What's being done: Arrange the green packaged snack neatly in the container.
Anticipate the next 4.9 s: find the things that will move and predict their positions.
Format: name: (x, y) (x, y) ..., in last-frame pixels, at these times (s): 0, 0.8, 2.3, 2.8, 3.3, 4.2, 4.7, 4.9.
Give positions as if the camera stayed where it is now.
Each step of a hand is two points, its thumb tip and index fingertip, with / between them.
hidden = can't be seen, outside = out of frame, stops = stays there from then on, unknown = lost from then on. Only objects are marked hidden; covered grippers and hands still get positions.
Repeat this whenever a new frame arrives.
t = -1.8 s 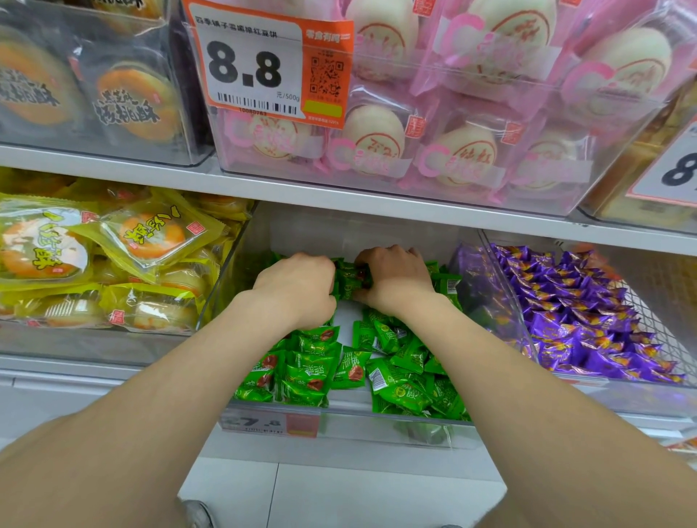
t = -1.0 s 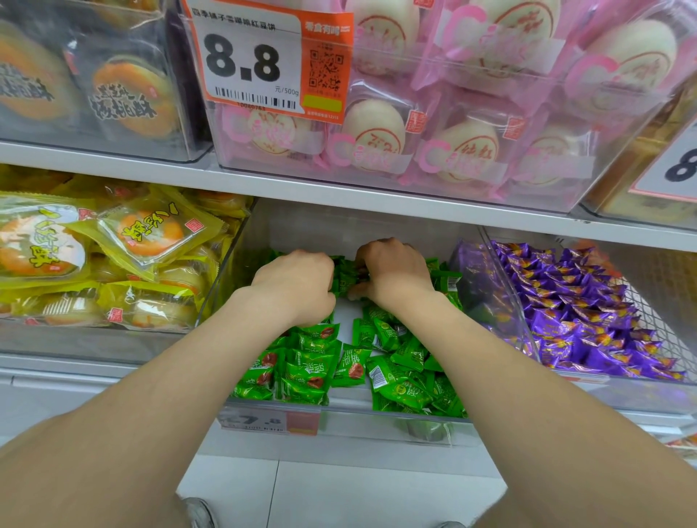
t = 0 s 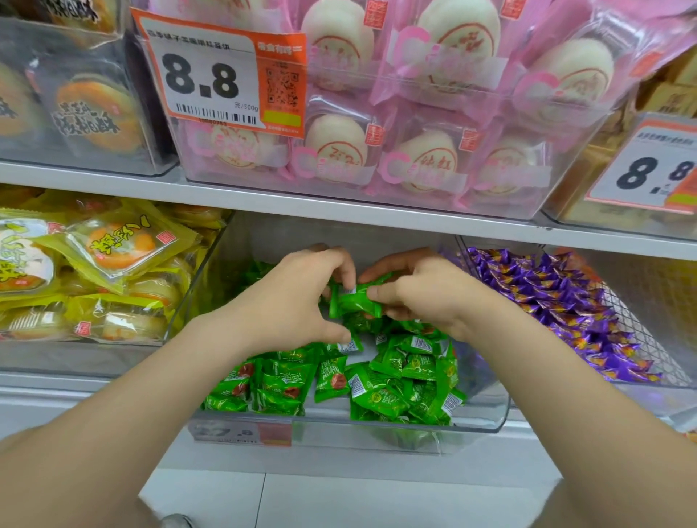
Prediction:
green wrapped candy: (355, 302) (334, 298) (332, 310) (336, 308) (331, 310) (334, 301) stops
green wrapped candy: (346, 343) (346, 343) (346, 343) (346, 343) (346, 343) (335, 324) (337, 327) hidden
left hand: (351, 340)/(352, 289) (299, 298)/(304, 284) (309, 323)/(299, 299) (310, 321)/(304, 300) (312, 321)/(313, 295) (311, 315)/(317, 304) (320, 318)/(332, 307) (314, 314)/(320, 312)
right hand: (373, 293)/(361, 281) (342, 306)/(341, 288) (337, 319)/(328, 293) (344, 317)/(336, 287) (338, 316)/(332, 297) (350, 320)/(344, 321) (349, 307)/(352, 304) (323, 377)/(335, 354)

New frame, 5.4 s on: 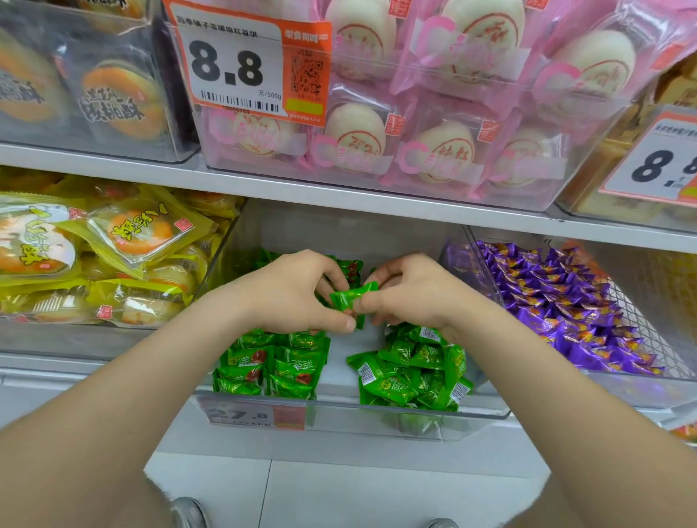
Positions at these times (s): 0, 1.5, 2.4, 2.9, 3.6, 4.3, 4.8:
green wrapped candy: (353, 297) (341, 321) (341, 325) hidden hidden hidden hidden
green wrapped candy: (383, 378) (383, 378) (362, 355) (344, 310) (351, 337) stops
left hand: (354, 326)/(348, 294) (326, 335)/(337, 306) (331, 340)/(347, 319) (354, 305)/(332, 308) (307, 312)/(322, 301) (329, 310)/(337, 304) (348, 321)/(354, 329)
right hand: (355, 315)/(368, 297) (347, 323)/(348, 306) (355, 361)/(355, 328) (357, 318)/(358, 305) (354, 350)/(352, 318) (354, 337)/(362, 314) (402, 379)/(372, 378)

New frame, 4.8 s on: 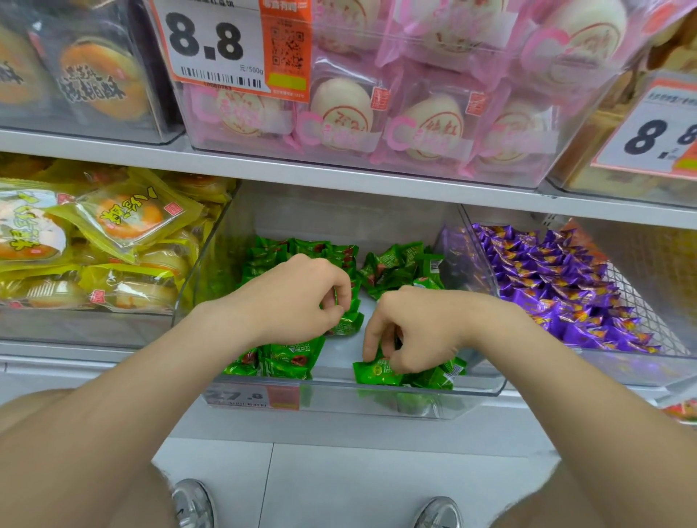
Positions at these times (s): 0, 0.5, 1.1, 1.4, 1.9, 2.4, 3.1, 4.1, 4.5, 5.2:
green wrapped candy: (378, 371) (366, 313) (345, 330) (336, 330) (339, 338) (339, 338) hidden hidden hidden hidden
green wrapped candy: hidden (376, 374) (376, 374) (376, 374) (376, 374) (364, 350) (338, 317) (337, 340) (343, 354) (343, 354)
green wrapped candy: hidden hidden hidden hidden hidden hidden hidden hidden (414, 304) (404, 289)
left hand: (341, 304)/(348, 311) (360, 328)/(350, 323) (303, 312)/(311, 313) (296, 312)/(293, 314) (319, 306)/(320, 314) (326, 330)/(336, 318) (335, 314)/(313, 331) (342, 341)/(336, 316) (336, 334)/(331, 321) (394, 331)/(390, 297)
right hand: (396, 359)/(366, 359) (361, 337)/(370, 308) (347, 340)/(353, 319) (334, 332)/(342, 305) (360, 357)/(370, 334) (364, 345)/(355, 343) (351, 319)/(354, 305) (346, 343)/(341, 318) (436, 303)/(413, 298) (371, 306)/(384, 288)

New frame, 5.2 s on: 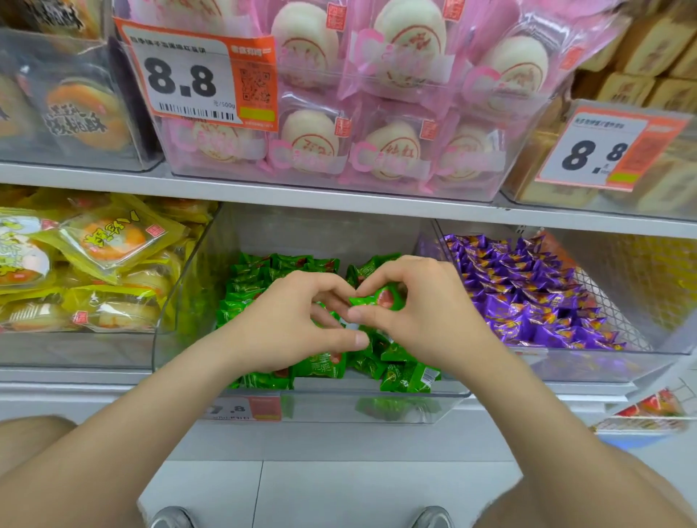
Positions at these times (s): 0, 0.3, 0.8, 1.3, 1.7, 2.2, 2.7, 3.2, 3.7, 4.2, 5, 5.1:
green wrapped candy: (377, 298) (354, 304) (341, 322) (324, 367) (321, 364) (327, 360) hidden hidden hidden hidden hidden hidden
green wrapped candy: hidden hidden hidden hidden hidden (374, 383) (327, 339) (315, 368) (318, 368) (318, 368) hidden hidden
left hand: (368, 338)/(365, 306) (346, 320)/(342, 300) (330, 330)/(325, 312) (307, 335)/(305, 334) (321, 357)/(309, 350) (324, 355)/(311, 354) (328, 342)/(304, 346) (315, 364)/(307, 361) (310, 357)/(299, 362) stops
right hand: (347, 315)/(359, 298) (348, 299)/(349, 287) (356, 321)/(354, 312) (333, 370)/(332, 349) (326, 371)/(343, 347) (357, 377)/(357, 377) (328, 349)/(330, 323) (324, 384)/(337, 361) (325, 353)/(334, 391) (328, 353)/(329, 393) (303, 375)/(337, 394) (311, 371)/(342, 392)

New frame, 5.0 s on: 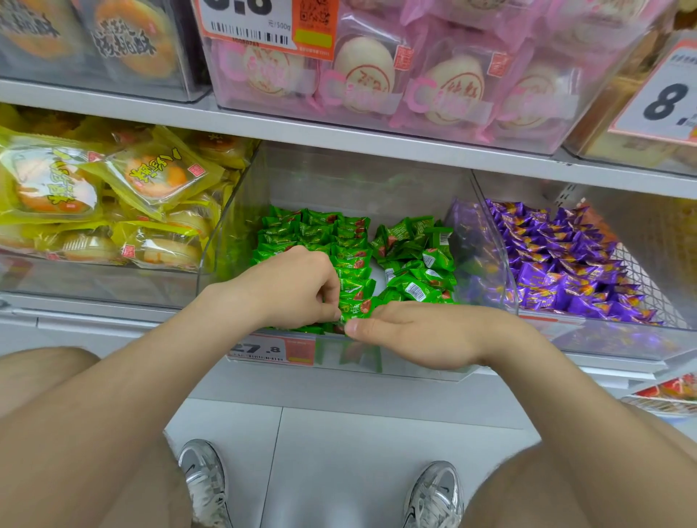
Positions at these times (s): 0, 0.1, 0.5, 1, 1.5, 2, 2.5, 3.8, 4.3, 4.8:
green wrapped candy: (362, 351) (368, 349) (389, 309) (362, 324) (353, 324) stops
left hand: (341, 311)/(329, 314) (341, 311)/(328, 313) (342, 313)/(329, 315) (341, 313)/(329, 314) (355, 328)/(337, 312) (349, 327)/(335, 310) (354, 322)/(338, 311) (341, 328)/(332, 321) (362, 318)/(353, 291) (374, 303)/(377, 292)
right hand: (340, 321)/(367, 346) (348, 318)/(372, 344) (381, 331)/(376, 305) (364, 336)/(357, 318) (355, 340)/(376, 322) (426, 350)/(433, 313) (449, 330)/(442, 292) (365, 336)/(360, 338) (402, 288)/(417, 277) (399, 322)/(392, 275)

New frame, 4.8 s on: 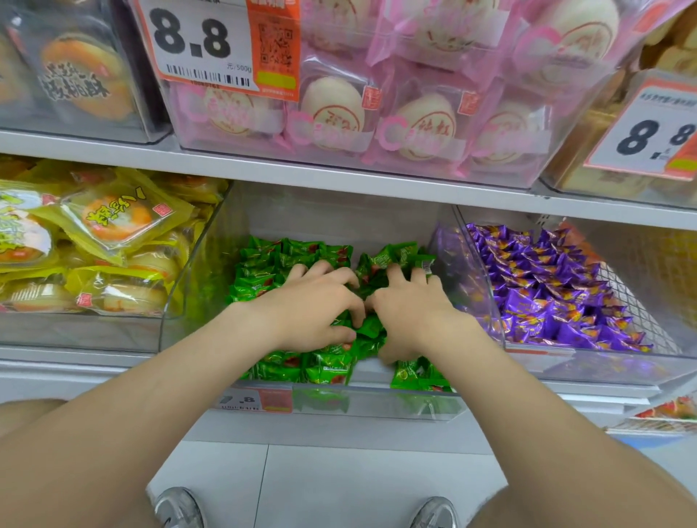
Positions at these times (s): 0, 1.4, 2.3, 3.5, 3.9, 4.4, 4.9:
handful of green wrapped candies: (392, 265) (371, 274) (372, 278) (311, 236) (298, 263) hidden hidden
purple wrapped candy: hidden hidden hidden hidden (408, 280) (395, 273) (383, 265)
left hand: (357, 338)/(360, 326) (351, 298)/(336, 266) (333, 266)/(332, 249) (264, 207)/(259, 226) (285, 239)/(291, 223) (311, 259)/(330, 254) (364, 291)/(379, 247)
right hand: (385, 357)/(377, 306) (361, 304)/(365, 242) (369, 309)/(362, 261) (300, 231)/(315, 219) (320, 274)/(286, 228) (397, 288)/(392, 267) (395, 264)/(388, 246)

